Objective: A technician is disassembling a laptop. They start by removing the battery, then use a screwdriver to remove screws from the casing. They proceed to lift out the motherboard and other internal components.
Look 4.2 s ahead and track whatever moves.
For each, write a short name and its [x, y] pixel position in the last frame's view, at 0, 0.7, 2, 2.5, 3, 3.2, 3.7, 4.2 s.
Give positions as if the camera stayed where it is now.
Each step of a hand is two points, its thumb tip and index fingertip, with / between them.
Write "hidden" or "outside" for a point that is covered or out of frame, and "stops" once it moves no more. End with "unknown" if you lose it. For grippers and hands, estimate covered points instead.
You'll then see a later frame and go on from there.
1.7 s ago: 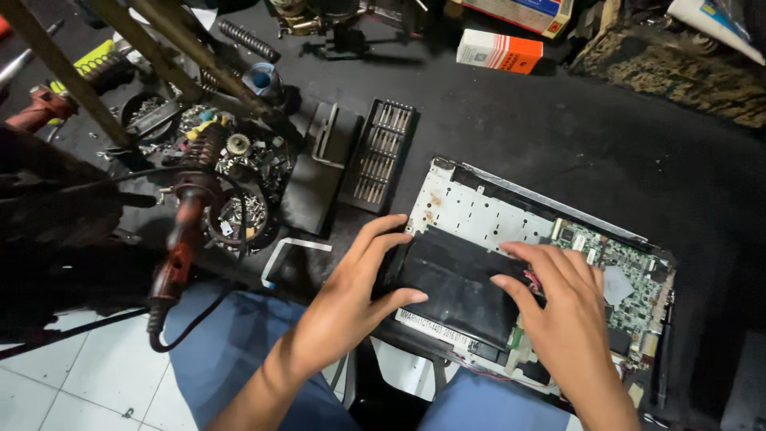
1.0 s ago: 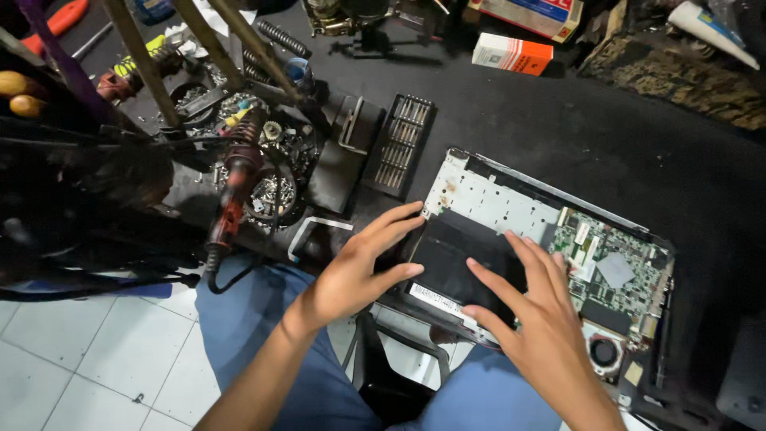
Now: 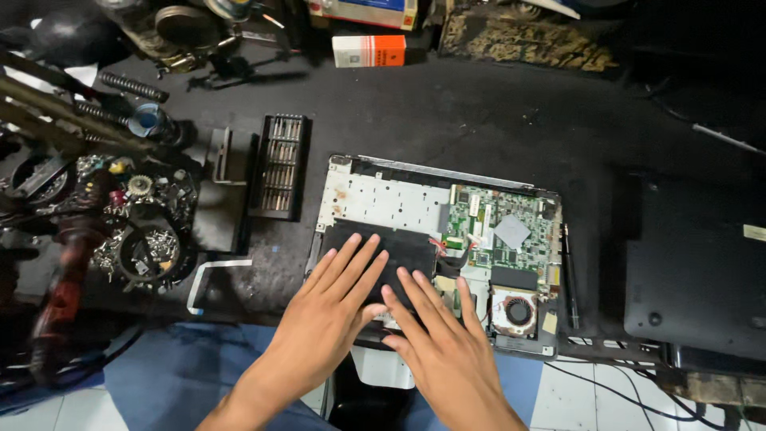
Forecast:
left hand: [385, 308]/[387, 253] [400, 302]/[399, 254] [433, 278]/[437, 243] [426, 279]/[448, 257] [426, 280]/[441, 268] [424, 280]/[442, 265] [427, 277]/[438, 265] [442, 252]/[440, 228]
right hand: [387, 338]/[385, 288] [464, 256]/[468, 251] [461, 270]/[460, 260] [463, 282]/[453, 278] [461, 267]/[463, 252] [463, 265]/[464, 245] [459, 263]/[454, 242] [463, 252]/[460, 246]

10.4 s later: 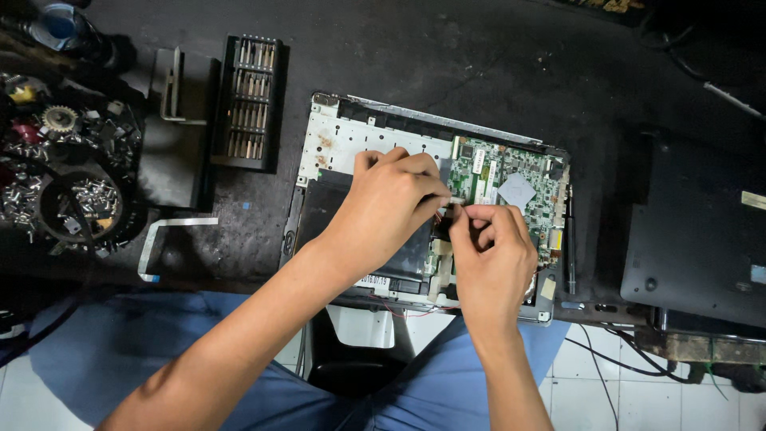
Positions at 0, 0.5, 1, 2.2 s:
right hand: [463, 213]/[469, 220] [461, 211]/[470, 216] [475, 211]/[474, 200] [482, 209]/[473, 206]

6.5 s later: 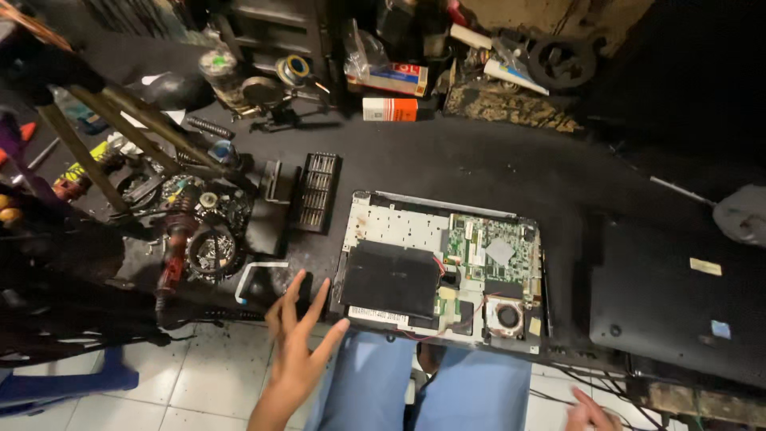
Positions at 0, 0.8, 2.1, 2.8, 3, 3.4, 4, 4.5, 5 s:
thin black antenna wire: hidden hidden [485, 147] [435, 227] [416, 225] [408, 229] [404, 230] stops
left hand: [341, 325]/[328, 283] [356, 325]/[354, 279] [355, 317]/[353, 276] [492, 275]/[505, 272] [483, 257]/[492, 261] [456, 285]/[453, 293] [456, 286]/[458, 284] stops
right hand: [581, 409]/[575, 388] [388, 339]/[389, 287] [491, 147]/[490, 144] [551, 321]/[540, 316] [545, 290]/[548, 295] [505, 281]/[498, 286] [487, 275]/[486, 287] stops

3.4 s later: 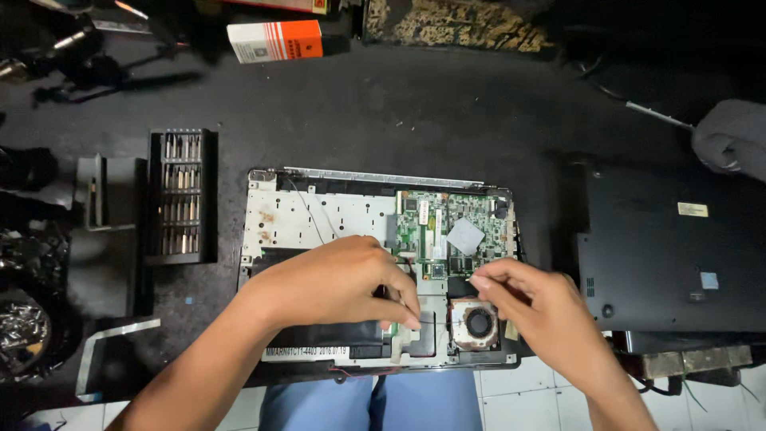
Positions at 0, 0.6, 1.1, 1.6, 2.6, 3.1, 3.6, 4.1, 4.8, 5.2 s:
thin black antenna wire: [335, 237] [330, 237] [331, 240] [329, 241] [330, 239] [325, 232] [311, 211] [323, 242] stops
left hand: [417, 325]/[414, 331] [416, 320]/[419, 309] [412, 321]/[417, 311] [409, 323]/[415, 304] [408, 325]/[413, 303] [419, 322]/[422, 306] [423, 296]/[423, 295] [420, 299]/[421, 288] [428, 278]/[431, 256] [435, 282]/[436, 250]
right hand: [478, 283]/[469, 288] [454, 279]/[454, 293] [450, 279]/[452, 291] [451, 278]/[457, 292] [457, 280]/[459, 286] [454, 283]/[455, 291] [452, 288]/[455, 294] [456, 292]/[459, 280] [457, 280]/[464, 281] [448, 277]/[463, 284]

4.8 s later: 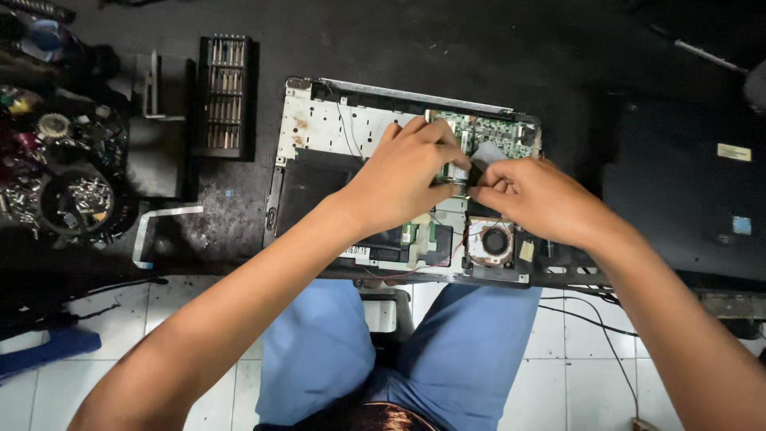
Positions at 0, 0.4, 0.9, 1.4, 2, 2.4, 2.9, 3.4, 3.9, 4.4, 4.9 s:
thin black antenna wire: [357, 148] [357, 154] [357, 153] [360, 158] [363, 157] [363, 158] [360, 157] [356, 159] [356, 159] [334, 137] [344, 158]
left hand: [451, 192]/[455, 171] [457, 198]/[461, 167] [459, 202]/[463, 163] [462, 202]/[468, 163] [463, 201]/[467, 163] [458, 198]/[465, 168] [459, 204]/[466, 162] [457, 201]/[459, 158] [458, 198]/[458, 135] [420, 151]/[397, 116] [221, 231]/[211, 211]
right hand: [479, 198]/[485, 202] [471, 192]/[485, 204] [471, 195]/[489, 205] [477, 199]/[479, 196] [476, 198]/[474, 189] [472, 199]/[471, 192] [469, 198]/[467, 194] [472, 202]/[467, 197] [471, 201]/[476, 189] [470, 199]/[474, 193] [458, 193]/[460, 192]

